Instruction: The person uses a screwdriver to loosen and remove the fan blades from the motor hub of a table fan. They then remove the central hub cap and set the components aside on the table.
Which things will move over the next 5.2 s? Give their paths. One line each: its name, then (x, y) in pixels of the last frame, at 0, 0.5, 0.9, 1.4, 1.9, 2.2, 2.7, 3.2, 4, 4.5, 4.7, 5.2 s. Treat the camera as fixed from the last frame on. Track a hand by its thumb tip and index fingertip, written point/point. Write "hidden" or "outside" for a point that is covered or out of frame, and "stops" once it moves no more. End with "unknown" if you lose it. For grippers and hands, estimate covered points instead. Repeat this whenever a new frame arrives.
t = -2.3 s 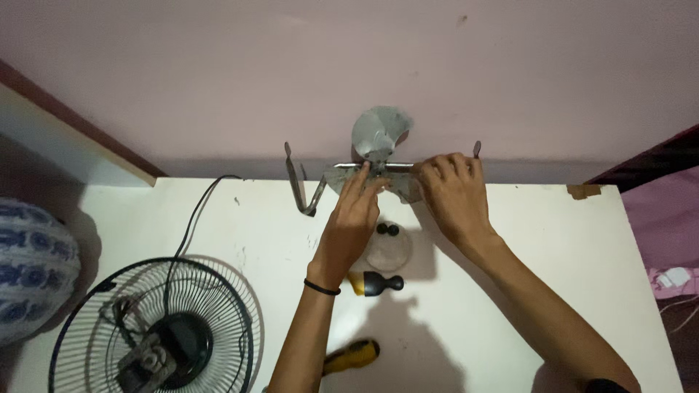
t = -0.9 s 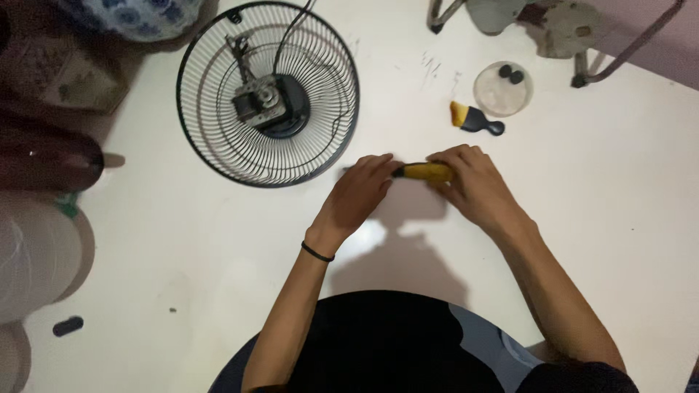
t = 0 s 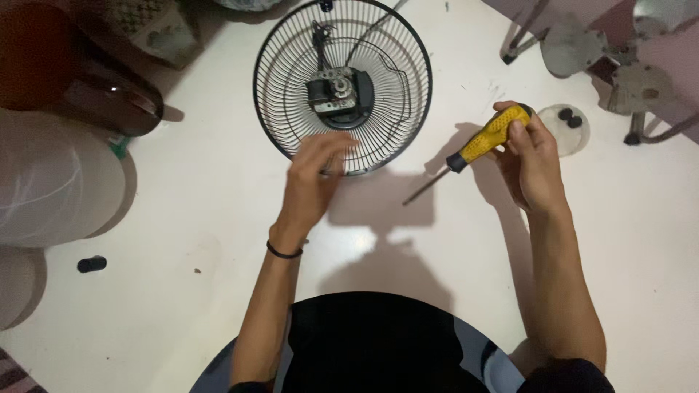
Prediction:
yellow and black screwdriver: (476, 146) (449, 100) (443, 86) (443, 157) (470, 127) (465, 124) (457, 153) (492, 80) (400, 59) (386, 60) (394, 53) (365, 78)
black wire fan guard with motor: (342, 87) (342, 87) (344, 90) (357, 119) (359, 125) (362, 138) (361, 146) stops
left hand: (345, 157)/(353, 142) (289, 146)/(247, 117) (295, 157)/(261, 121) (287, 152)/(265, 117) (278, 135)/(267, 100) (280, 125)/(280, 87) (300, 117)/(291, 80) (364, 140)/(362, 117) (371, 148)/(367, 126) (369, 139)/(366, 123) (362, 124)/(368, 120) (363, 140)/(364, 127)
right hand: (512, 119)/(495, 111) (421, 89)/(434, 68) (422, 99)/(436, 74) (413, 177)/(442, 152) (440, 125)/(456, 111) (442, 126)/(457, 122) (440, 159)/(455, 154) (480, 72)/(499, 40) (393, 53)/(412, 16) (378, 59)/(390, 21) (387, 51)/(399, 10) (350, 98)/(363, 49)

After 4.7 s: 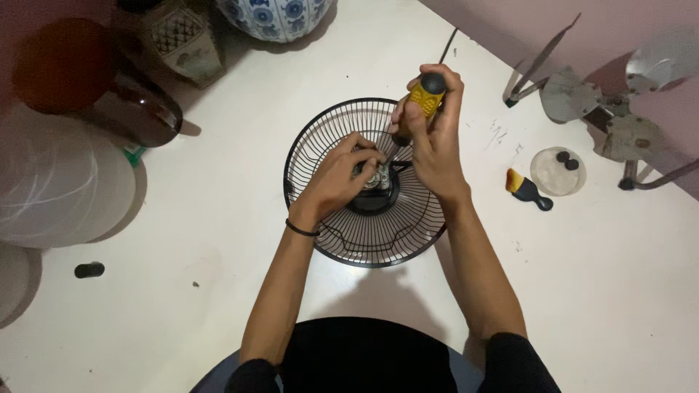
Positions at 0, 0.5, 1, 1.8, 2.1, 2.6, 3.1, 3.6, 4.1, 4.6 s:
yellow and black screwdriver: (418, 109) (391, 128) (394, 120) stops
left hand: (378, 164)/(383, 160) (377, 178)/(377, 165) (384, 176)/(380, 165) stops
right hand: (410, 105)/(422, 71) (372, 141)/(388, 101) (374, 136)/(379, 95) (371, 135)/(382, 95) (373, 134)/(379, 94) (373, 132)/(378, 93) (382, 133)/(384, 84) (377, 126)/(387, 84) (386, 125)/(390, 92) (377, 126)/(387, 90)

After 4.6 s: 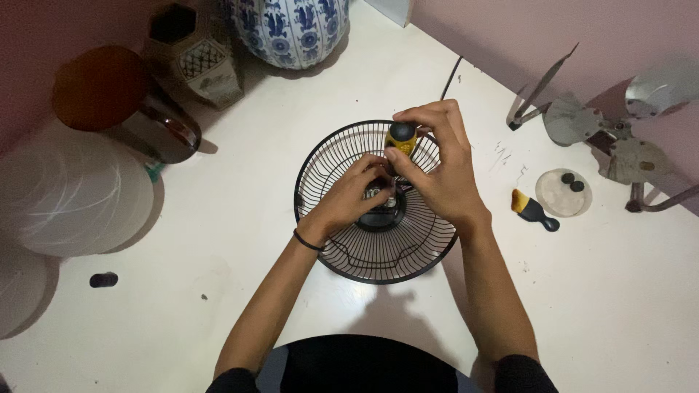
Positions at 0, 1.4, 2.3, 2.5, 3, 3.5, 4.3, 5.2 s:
right hand: (387, 151)/(397, 118) (392, 159)/(389, 125) (393, 156)/(397, 124) (402, 150)/(400, 119) (386, 161)/(391, 125) (397, 154)/(392, 122) (386, 157)/(395, 122) (388, 158)/(392, 120)

